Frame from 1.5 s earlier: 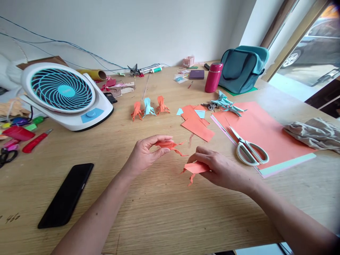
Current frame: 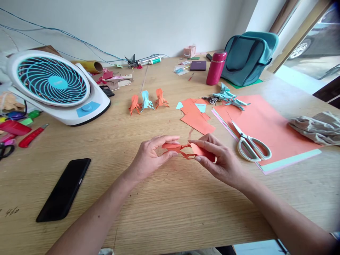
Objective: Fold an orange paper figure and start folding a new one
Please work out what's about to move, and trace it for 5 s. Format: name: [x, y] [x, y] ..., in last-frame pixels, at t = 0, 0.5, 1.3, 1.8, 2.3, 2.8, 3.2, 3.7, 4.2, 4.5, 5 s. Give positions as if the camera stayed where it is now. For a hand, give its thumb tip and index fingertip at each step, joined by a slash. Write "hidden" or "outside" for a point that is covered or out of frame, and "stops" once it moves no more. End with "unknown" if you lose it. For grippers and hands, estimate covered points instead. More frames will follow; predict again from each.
orange folded paper figure piece: [172, 147] [173, 148] [176, 151] [176, 150] [175, 150] [177, 152] stops
orange folded paper figure piece: [202, 152] [202, 153] [196, 156] [199, 155] [195, 154] [195, 155] [198, 155] [201, 153] [199, 153] [201, 157] [200, 156]
left hand: [178, 153]/[180, 138] [180, 154]/[180, 140] [181, 157]/[185, 144] [181, 156]/[184, 143] [181, 155]/[183, 143] [182, 157]/[187, 147] [181, 158]/[188, 148] [179, 158]/[187, 150] [180, 157]/[185, 146] [183, 158]/[187, 148] [182, 158]/[188, 148]
right hand: [196, 157]/[187, 142] [194, 158]/[188, 141] [190, 162]/[186, 145] [192, 159]/[186, 149] [193, 158]/[184, 148] [192, 159]/[187, 150] [192, 159]/[188, 151] [193, 157]/[189, 151] [191, 156]/[189, 152] [192, 160]/[188, 152] [191, 159]/[187, 152]

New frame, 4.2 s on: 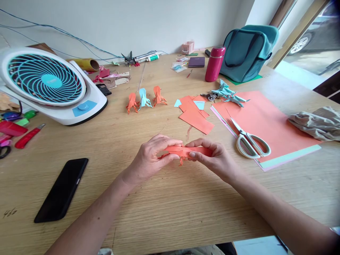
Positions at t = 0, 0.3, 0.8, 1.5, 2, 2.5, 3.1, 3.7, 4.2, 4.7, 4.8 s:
left hand: [178, 156]/[183, 144] [180, 156]/[184, 146] [180, 157]/[186, 146] [180, 155]/[184, 145] [180, 158]/[185, 146] [183, 160]/[185, 150] [180, 156]/[185, 149] [184, 158]/[185, 147] stops
right hand: [189, 154]/[187, 150] [189, 158]/[186, 150] [189, 157]/[185, 150] [188, 157]/[186, 151] [189, 158]/[186, 152] [191, 157]/[186, 152] [189, 154]/[190, 149] [189, 159]/[187, 149] stops

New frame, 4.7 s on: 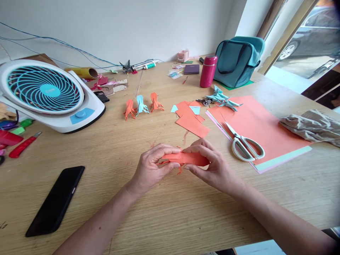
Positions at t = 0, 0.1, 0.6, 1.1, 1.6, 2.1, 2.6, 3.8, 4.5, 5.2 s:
orange folded paper figure piece: [195, 159] [194, 157] [192, 157] [190, 159] [187, 162] [186, 162] [190, 156] stops
left hand: [180, 164]/[182, 153] [180, 163]/[180, 152] [179, 162]/[180, 151] [179, 164]/[181, 153] [178, 167]/[182, 158] [174, 167]/[180, 162] [173, 164]/[177, 162] [173, 162]/[175, 160] [174, 163]/[176, 160] [177, 163]/[178, 158]
right hand: [186, 165]/[184, 155] [187, 165]/[184, 150] [187, 164]/[182, 150] [187, 164]/[181, 156] [184, 166]/[178, 158] [185, 164]/[179, 161] [186, 161]/[185, 143] [191, 158]/[186, 151] [189, 162]/[185, 153] [187, 162]/[184, 153]

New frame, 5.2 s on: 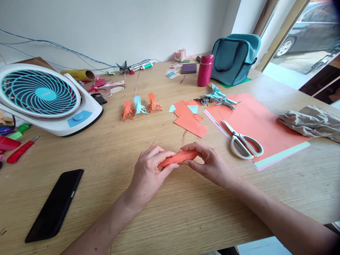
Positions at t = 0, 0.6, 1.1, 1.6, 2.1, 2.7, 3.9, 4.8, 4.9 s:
orange folded paper figure piece: [168, 161] [169, 161] [169, 161] [167, 161] [168, 163] [168, 160] [170, 175] stops
orange folded paper figure piece: [186, 155] [186, 156] [186, 157] [187, 153] [186, 158] [187, 157] [174, 153] stops
left hand: [176, 163]/[176, 158] [173, 162]/[177, 158] [174, 162]/[178, 159] [174, 162]/[176, 157] [177, 166]/[177, 157] [170, 164]/[178, 155] [164, 169]/[163, 172] [167, 155]/[166, 157] [168, 155]/[167, 158]
right hand: [185, 162]/[182, 153] [185, 162]/[183, 156] [185, 162]/[180, 156] [187, 158]/[185, 146] [185, 163]/[177, 154] [185, 162]/[179, 153] [188, 152]/[184, 143] [183, 165]/[180, 168] [182, 165]/[179, 167]

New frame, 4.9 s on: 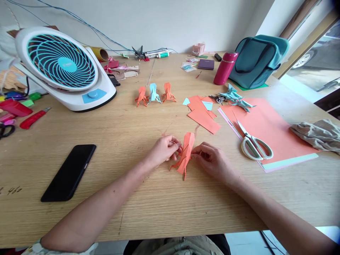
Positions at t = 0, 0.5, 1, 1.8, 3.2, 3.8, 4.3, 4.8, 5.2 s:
orange folded paper figure piece: [183, 162] [183, 163] [182, 162] [181, 164] [193, 158] stops
orange folded paper figure piece: [189, 143] [187, 142] [189, 144] [187, 144] [199, 137] [202, 139] [204, 138] stops
left hand: [181, 144]/[179, 146] [177, 156]/[180, 145] [176, 156]/[178, 148] [173, 153]/[176, 157] [180, 149]/[184, 148] stops

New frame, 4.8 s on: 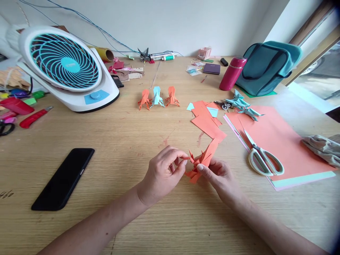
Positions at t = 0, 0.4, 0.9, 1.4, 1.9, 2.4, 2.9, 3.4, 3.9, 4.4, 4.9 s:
orange folded paper figure piece: [196, 171] [195, 171] [195, 171] [195, 168] [194, 167] [195, 168] [195, 168] [195, 168] [198, 170] [197, 166] [195, 164]
orange folded paper figure piece: [209, 152] [211, 153] [212, 153] [210, 157] [210, 158] [211, 158] [212, 157] [211, 158] [213, 157] [212, 156] [208, 152]
left hand: [182, 161]/[189, 160] [183, 158]/[187, 160] [185, 159]/[189, 160] [186, 160]/[189, 163] [185, 163]/[189, 165] [185, 163]/[191, 164] [186, 161]/[190, 167] [185, 162]/[188, 169] [188, 163]/[192, 168] [188, 162]/[191, 167] [186, 160]/[187, 166]
right hand: [197, 165]/[192, 169] [196, 167]/[192, 170] [195, 166]/[192, 171] [192, 167]/[192, 160] [190, 165]/[193, 162] [190, 163]/[194, 165] [193, 161]/[198, 166] [191, 162]/[197, 166] [192, 161]/[199, 165] [191, 160]/[195, 165] [188, 162]/[191, 160]

